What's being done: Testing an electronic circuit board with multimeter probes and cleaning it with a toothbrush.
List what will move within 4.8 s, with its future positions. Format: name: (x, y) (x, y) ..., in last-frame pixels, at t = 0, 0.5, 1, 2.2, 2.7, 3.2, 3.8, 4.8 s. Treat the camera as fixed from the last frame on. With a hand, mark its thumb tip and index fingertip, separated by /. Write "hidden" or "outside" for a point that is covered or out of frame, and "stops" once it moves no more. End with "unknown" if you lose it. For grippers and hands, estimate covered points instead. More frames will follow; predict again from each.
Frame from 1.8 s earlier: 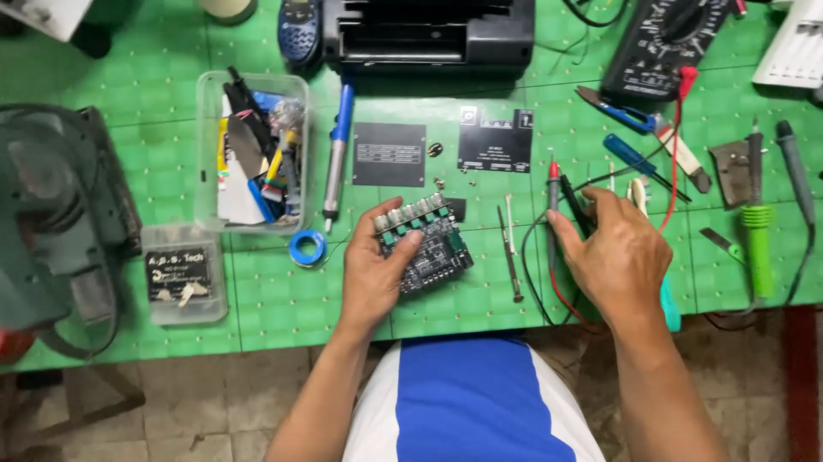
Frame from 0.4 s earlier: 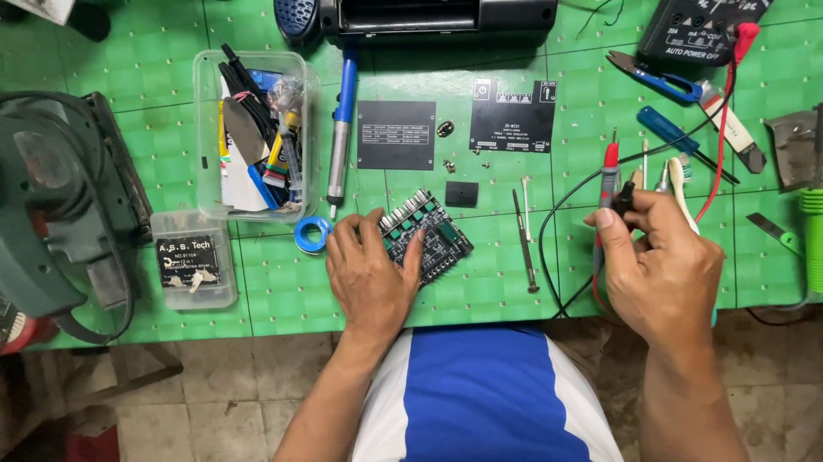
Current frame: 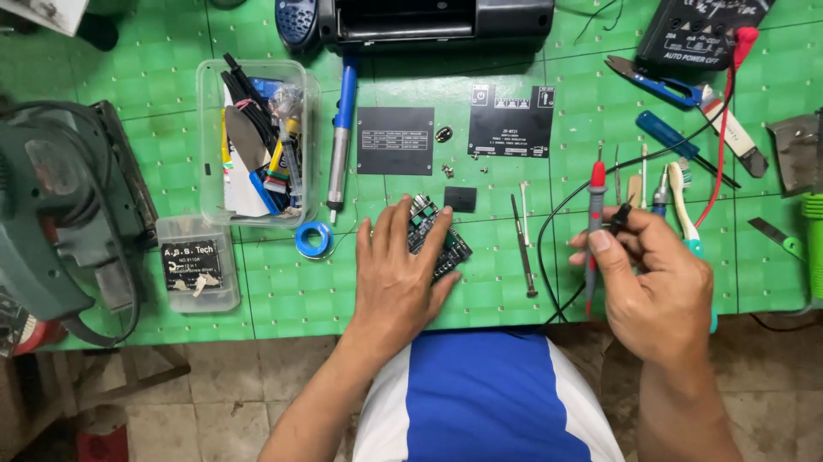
black circuit board: (435, 239) (431, 239) (414, 258) (409, 258) (413, 257) (415, 258) (433, 256) (425, 269)
red and gray multimeter probe: (595, 216) (570, 234) (528, 240) (486, 266) (492, 263) (494, 262) (509, 272) (501, 271)
black multimeter probe: (619, 221) (595, 237) (554, 249) (524, 276) (529, 273) (533, 275) (521, 269) (514, 272)
left hand: (455, 273)/(446, 211) (452, 263)/(441, 203) (398, 240)/(428, 190) (380, 228)/(414, 208) (399, 245)/(411, 210) (409, 260)/(411, 219) (431, 270)/(403, 244) (448, 304)/(409, 289)
right hand: (601, 234)/(599, 219) (577, 254)/(573, 243) (545, 261)/(534, 243) (499, 291)/(504, 264) (507, 286)/(507, 265) (510, 287)/(513, 264) (479, 292)/(493, 264) (480, 281)/(486, 268)

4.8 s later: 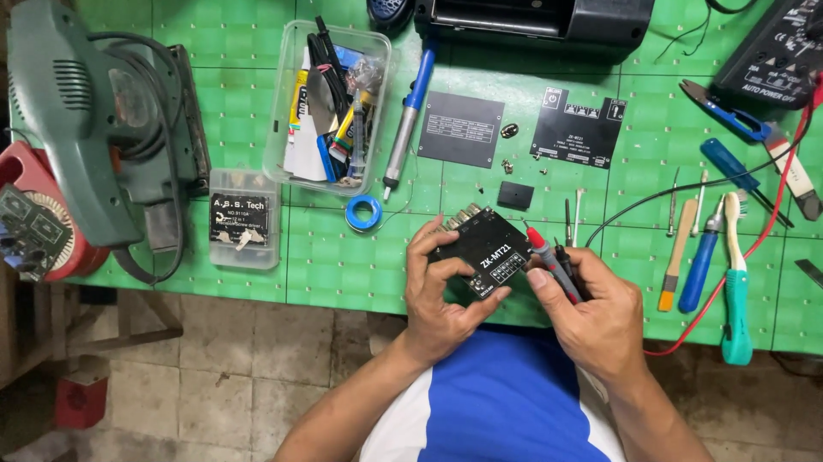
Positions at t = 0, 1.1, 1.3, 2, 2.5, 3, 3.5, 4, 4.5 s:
black circuit board: (486, 252) (494, 229) (497, 218) (502, 215) (503, 214) (502, 215) (503, 213) stops
red and gray multimeter probe: (556, 267) (550, 258) (560, 255) (550, 268) (549, 244) (545, 234) (547, 229) (568, 210) (564, 197)
black multimeter probe: (570, 269) (596, 286) (613, 282) (622, 291) (619, 226) (602, 195) (604, 163) (700, 314) (577, 314)
left hand: (503, 289)/(467, 269) (487, 268)/(471, 262) (501, 256)/(477, 251) (499, 251)/(485, 245) (504, 254)/(488, 249) (501, 253)/(488, 252) (502, 253)/(487, 254) (498, 251)/(483, 251) (505, 247)/(484, 248)
right hand: (535, 274)/(539, 262) (577, 297)/(568, 289) (592, 292)/(579, 276) (594, 288)/(582, 280) (587, 239)/(577, 234) (572, 218)/(561, 221) (563, 200)/(575, 182) (727, 331)/(683, 285) (554, 326)/(554, 295)

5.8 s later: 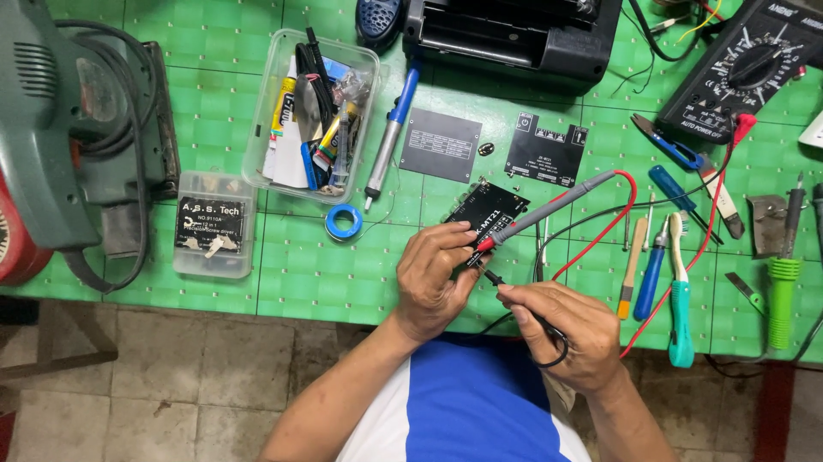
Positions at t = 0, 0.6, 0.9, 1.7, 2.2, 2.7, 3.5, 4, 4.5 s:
red and gray multimeter probe: (543, 210) (540, 210) (540, 209) (541, 209) (513, 183) (514, 185) (526, 193) (537, 205) (543, 214)
black multimeter probe: (530, 312) (528, 308) (533, 310) (529, 311) (529, 311) (534, 312) (585, 290) (665, 215) (620, 213)
left hand: (486, 252)/(470, 255) (486, 253)/(470, 254) (486, 254)/(470, 255) (488, 253)/(470, 252) (479, 245)/(458, 241) (479, 250)/(464, 245) (488, 255)/(472, 252) (492, 260)/(476, 262) (497, 268)/(484, 262)
right hand: (517, 306)/(506, 292) (516, 307)/(505, 292) (517, 306)/(504, 290) (515, 308)/(503, 293) (514, 306)/(506, 285) (520, 307)/(508, 289) (562, 294)/(570, 277) (627, 213)/(650, 191) (593, 198)/(601, 176)

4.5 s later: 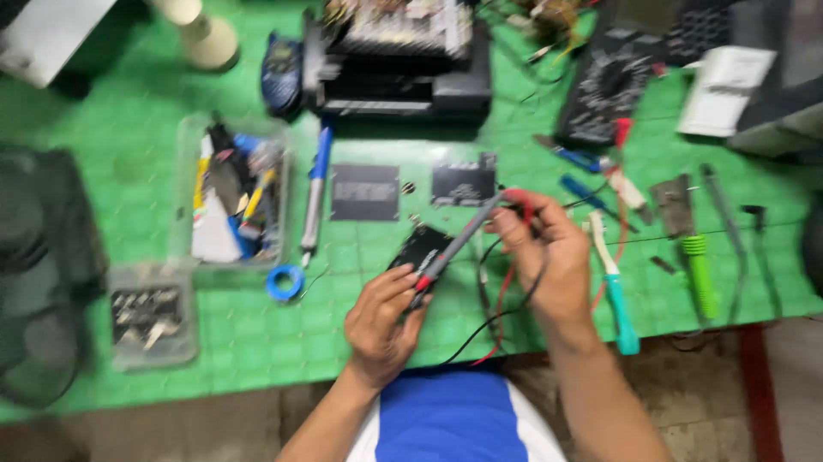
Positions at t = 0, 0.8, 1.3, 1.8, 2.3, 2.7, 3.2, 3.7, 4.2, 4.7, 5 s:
red and gray multimeter probe: (459, 240) (484, 256) (479, 250) (478, 249) (475, 245) stops
black multimeter probe: (527, 226) (527, 231) (523, 230) (520, 229) (515, 225) (516, 226) (564, 228) (488, 353) (472, 338) stops
left hand: (429, 299)/(413, 297) (424, 296)/(406, 298) (422, 294)/(410, 288) (419, 294)/(409, 290) stops
right hand: (500, 217)/(505, 196) (507, 228)/(515, 221) (503, 225)/(512, 218) (498, 224)/(508, 218) (493, 219)/(500, 214) (492, 220)/(498, 215) (556, 231)/(559, 203) (465, 341)/(458, 328) (449, 328)/(443, 320) stops

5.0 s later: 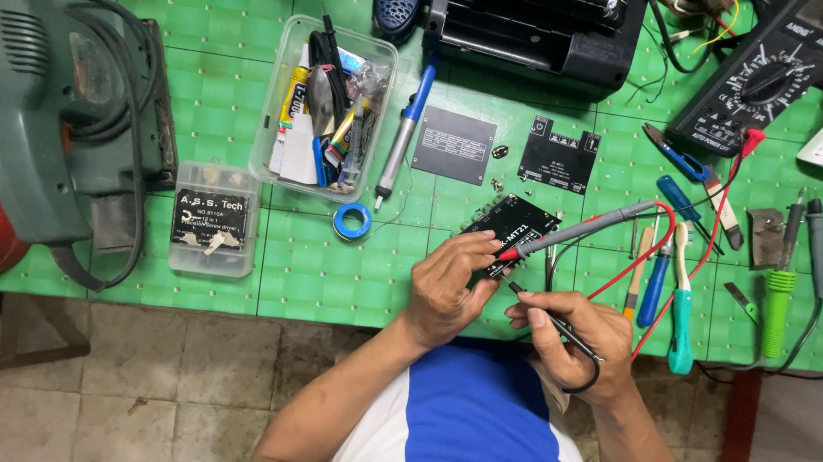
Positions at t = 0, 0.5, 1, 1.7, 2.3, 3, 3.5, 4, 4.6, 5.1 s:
red and gray multimeter probe: (575, 231) (576, 231) (575, 231) (573, 232) (577, 262) (581, 272) stops
black multimeter probe: (557, 323) (557, 322) (558, 325) (652, 236) (656, 282) (660, 297) (659, 311) (661, 307) (659, 301) (655, 301)
right hand: (536, 308)/(526, 298) (536, 306)/(526, 296) (538, 312)/(527, 298) (606, 216)/(613, 208) (607, 261)/(628, 250) (607, 270)/(635, 264) (607, 283)/(636, 275) (608, 277)/(638, 272) (608, 275)/(636, 266) (606, 277)/(628, 268)

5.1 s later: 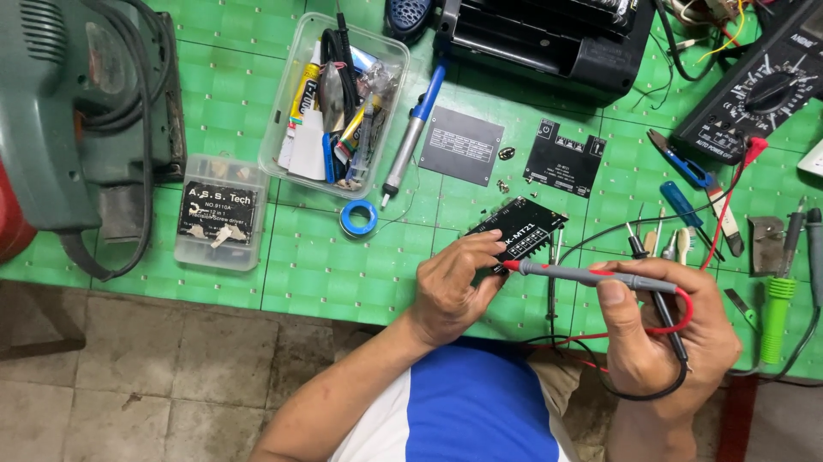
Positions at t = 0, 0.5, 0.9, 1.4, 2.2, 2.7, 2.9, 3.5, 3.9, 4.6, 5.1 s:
black circuit board: (518, 230) (518, 229) (518, 228) (517, 226) (521, 215) (519, 212) (520, 211) (514, 211) (513, 209) (516, 208) (523, 232)
red and gray multimeter probe: (585, 276) (586, 281) (586, 280) (585, 273) (579, 253) (572, 230) (569, 220) (563, 199) (562, 199) (562, 201) (592, 281)
black multimeter probe: (660, 303) (657, 308) (655, 306) (655, 302) (668, 295) (722, 343) (637, 402) (535, 302) (533, 297) (579, 356) (691, 334)
left hand: (504, 265)/(495, 259) (503, 264)/(494, 260) (503, 265)/(496, 259) (502, 269)/(528, 274) (497, 262)/(530, 262) (486, 258)/(520, 252) (479, 257)/(517, 248) (474, 256)/(510, 239) (474, 255)/(510, 238) (475, 254)/(510, 239) (475, 268)/(535, 286)
right hand: (612, 278)/(633, 269) (619, 287)/(624, 277) (618, 288)/(622, 275) (613, 277)/(618, 264) (642, 288)/(648, 254) (746, 377)/(722, 309) (641, 416)/(616, 362) (521, 290)/(522, 277) (518, 282)/(516, 271) (557, 329)/(545, 321) (649, 340)/(670, 291)

